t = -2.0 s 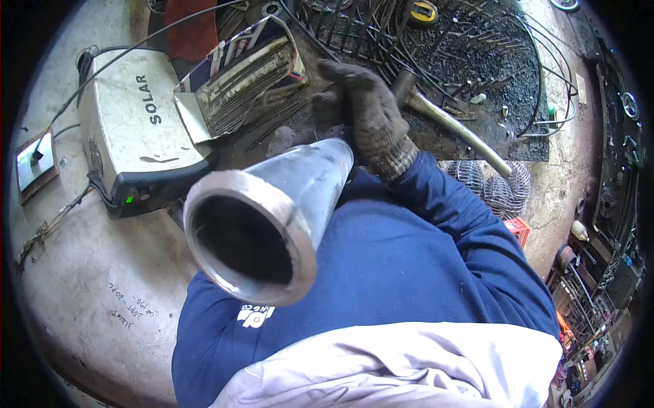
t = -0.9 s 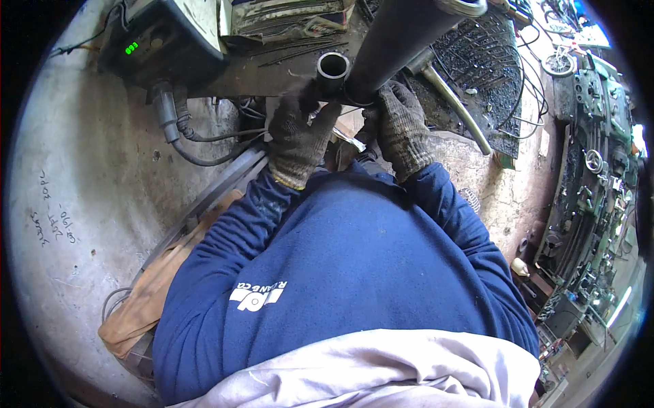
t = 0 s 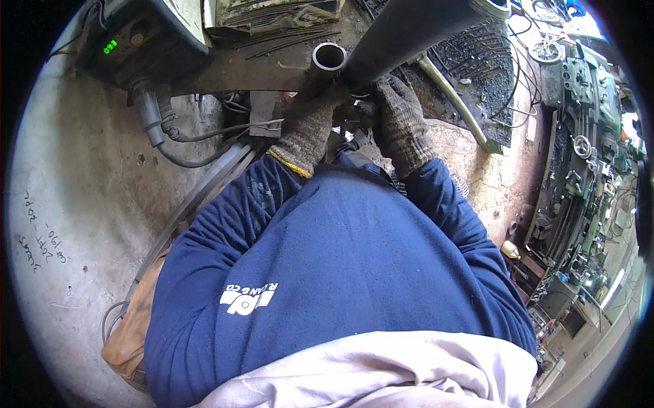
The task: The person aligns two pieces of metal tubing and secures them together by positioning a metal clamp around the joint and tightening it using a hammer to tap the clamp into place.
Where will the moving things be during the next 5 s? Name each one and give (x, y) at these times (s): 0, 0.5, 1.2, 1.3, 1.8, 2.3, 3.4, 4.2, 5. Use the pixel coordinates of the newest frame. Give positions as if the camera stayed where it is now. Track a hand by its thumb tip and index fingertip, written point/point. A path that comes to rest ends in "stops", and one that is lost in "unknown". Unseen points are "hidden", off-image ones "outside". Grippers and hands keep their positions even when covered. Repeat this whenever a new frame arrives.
U-shaped wire clamp: (360, 97) (358, 96) (356, 95) (353, 94) (353, 93) (353, 92) (356, 91) (353, 92) (350, 120)
left hand: (344, 88)/(341, 81) (345, 95)/(339, 86) (353, 103)/(329, 53) (356, 105)/(329, 52) (341, 106)/(324, 63) (358, 101)/(338, 69) (358, 99)/(322, 47) (360, 100)/(333, 63) (348, 139)/(348, 121)
right hand: (366, 106)/(361, 84) (369, 101)/(364, 82) (419, 60)/(408, 45) (421, 49)/(399, 27) (409, 36)/(384, 23) (404, 46)/(408, 30) (405, 40)/(394, 28) (384, 34)/(379, 20) (359, 105)/(357, 97)

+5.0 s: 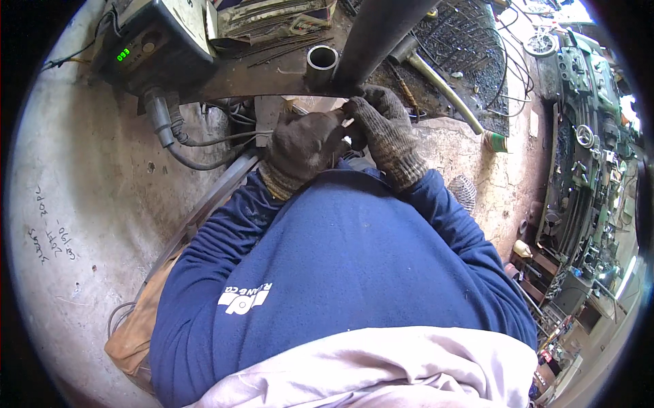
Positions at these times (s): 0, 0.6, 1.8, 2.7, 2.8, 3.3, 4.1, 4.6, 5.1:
U-shaped wire clamp: (347, 118) (346, 124) (354, 94) (348, 92) (347, 92) (354, 96) stops
left hand: (347, 136)/(346, 118) (337, 116)/(332, 109) (340, 90)/(341, 80) (348, 102)/(320, 54) stops
right hand: (355, 103)/(354, 97) (383, 103)/(390, 91) (367, 81)/(360, 81) (389, 39)/(382, 28) (381, 38)/(378, 33) (372, 77)/(369, 76) (370, 78)/(365, 75) (371, 76)/(364, 72) (400, 65)/(389, 59)

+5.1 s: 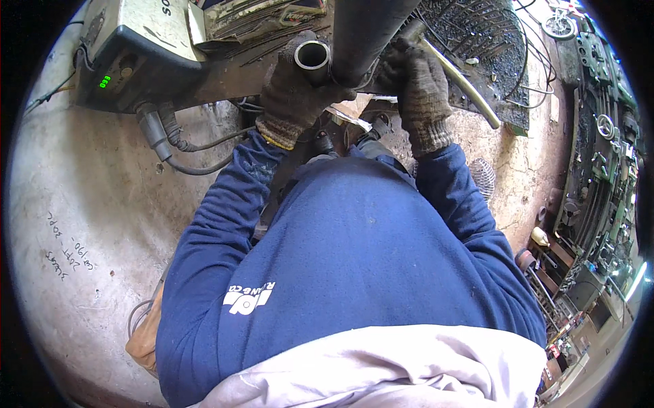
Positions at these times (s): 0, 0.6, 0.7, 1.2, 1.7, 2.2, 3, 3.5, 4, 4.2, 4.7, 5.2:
hammer with metal handle: (454, 72) (454, 72) (454, 72) (454, 72) (454, 72) (454, 72) (454, 72) (454, 72) (454, 72) (448, 74) (449, 75) (390, 119)
left hand: (352, 98)/(316, 50) (352, 99)/(316, 52) (352, 99)/(314, 52) (350, 100)/(316, 53) (353, 97)/(315, 52) (356, 97)/(317, 57) (360, 89)/(324, 54) (361, 90)/(325, 52) (360, 94)/(322, 53) (356, 91)/(331, 55) (358, 93)/(315, 45) (349, 89)/(329, 52)
right hand: (406, 52)/(394, 45) (373, 62)/(369, 60) (373, 62)/(369, 59) (374, 62)/(367, 61) (383, 54)/(376, 52) (375, 17)/(370, 6) (364, 23)/(377, 2) (375, 71)/(372, 64) (374, 85)/(368, 71) (405, 73)/(412, 46) (433, 64)/(438, 54) (390, 88)/(386, 89)

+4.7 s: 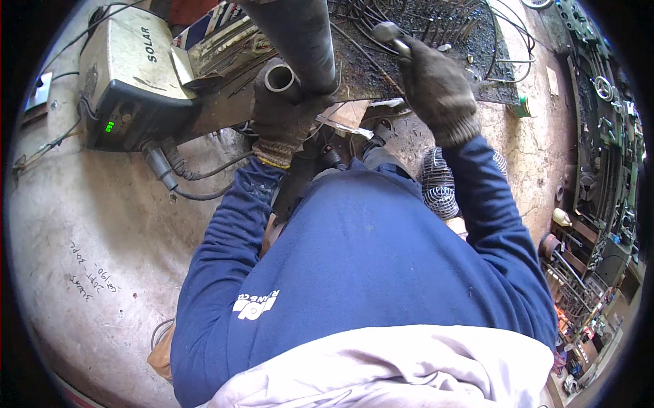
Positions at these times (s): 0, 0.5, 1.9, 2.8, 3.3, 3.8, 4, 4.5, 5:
hammer with metal handle: (424, 67) (376, 122) (407, 119) (397, 114) (384, 119) (418, 75) (411, 70) (422, 76) (422, 76)
U-shaped wire clamp: (331, 93) (329, 91) (331, 90) (333, 89) (332, 89) (331, 90) (335, 90) (333, 92) (337, 127)
left hand: (337, 103)/(290, 66) (329, 101)/(304, 69) (334, 99)/(298, 70) (333, 99)/(293, 70) (334, 100)/(298, 70) (329, 97)/(294, 71) (330, 95)/(298, 70) (337, 99)/(288, 73) (314, 116)/(326, 110)
right hand: (402, 59)/(407, 49) (368, 92)/(367, 94) (411, 81)/(395, 89) (391, 87)/(381, 89) (371, 79)/(364, 76) (394, 66)/(404, 38) (395, 63)/(403, 42) (346, 86)/(338, 68) (362, 100)/(356, 84)

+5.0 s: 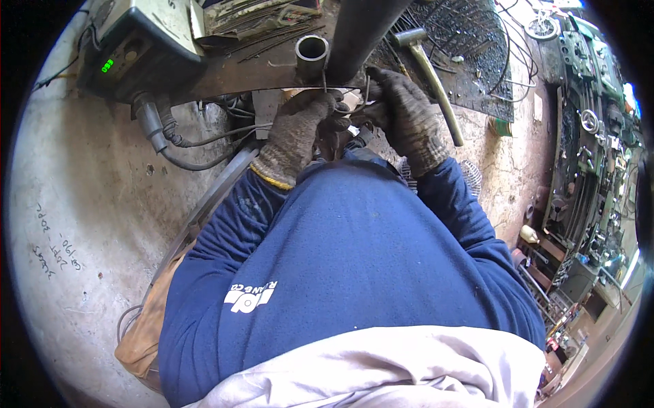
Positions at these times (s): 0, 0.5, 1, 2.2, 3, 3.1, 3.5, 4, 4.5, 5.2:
U-shaped wire clamp: (346, 112) (354, 123) (363, 128) (345, 84) (349, 83) (349, 83) (348, 83) (344, 83) (349, 84) (339, 84)
left hand: (327, 97)/(338, 94) (335, 103)/(349, 103) (346, 115)/(360, 110) (329, 80)/(327, 73) (332, 79)/(331, 73) (333, 78)/(331, 72) (329, 79)/(328, 72) (331, 85)/(330, 73) (336, 86)/(329, 77) (343, 90)/(298, 42)
right hand: (377, 91)/(372, 75) (380, 110)/(378, 89) (392, 108)/(379, 98) (358, 75)/(355, 66) (359, 84)/(356, 64) (361, 86)/(356, 66) (361, 85)/(355, 66) (358, 81)/(354, 64) (357, 83)/(355, 64) (359, 66)/(354, 59)

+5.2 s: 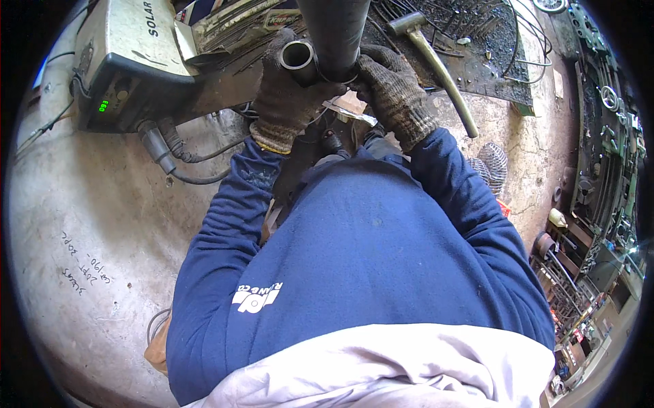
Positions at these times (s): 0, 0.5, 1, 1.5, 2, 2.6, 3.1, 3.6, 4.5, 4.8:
left hand: (344, 89)/(290, 45) (347, 94)/(302, 51) (348, 88)/(306, 50) (352, 95)/(317, 62) (350, 86)/(313, 52) (348, 86)/(313, 53) (346, 89)/(320, 54) (335, 97)/(321, 76) (340, 91)/(317, 64) (333, 104)/(329, 83)
right hand: (356, 62)/(352, 54) (368, 54)/(375, 33) (346, 92)/(354, 48) (344, 40)/(357, 19) (336, 42)/(334, 27) (367, 63)/(365, 44) (353, 75)/(350, 51) (347, 79)/(355, 52) (352, 74)/(355, 50) (353, 86)/(354, 65)

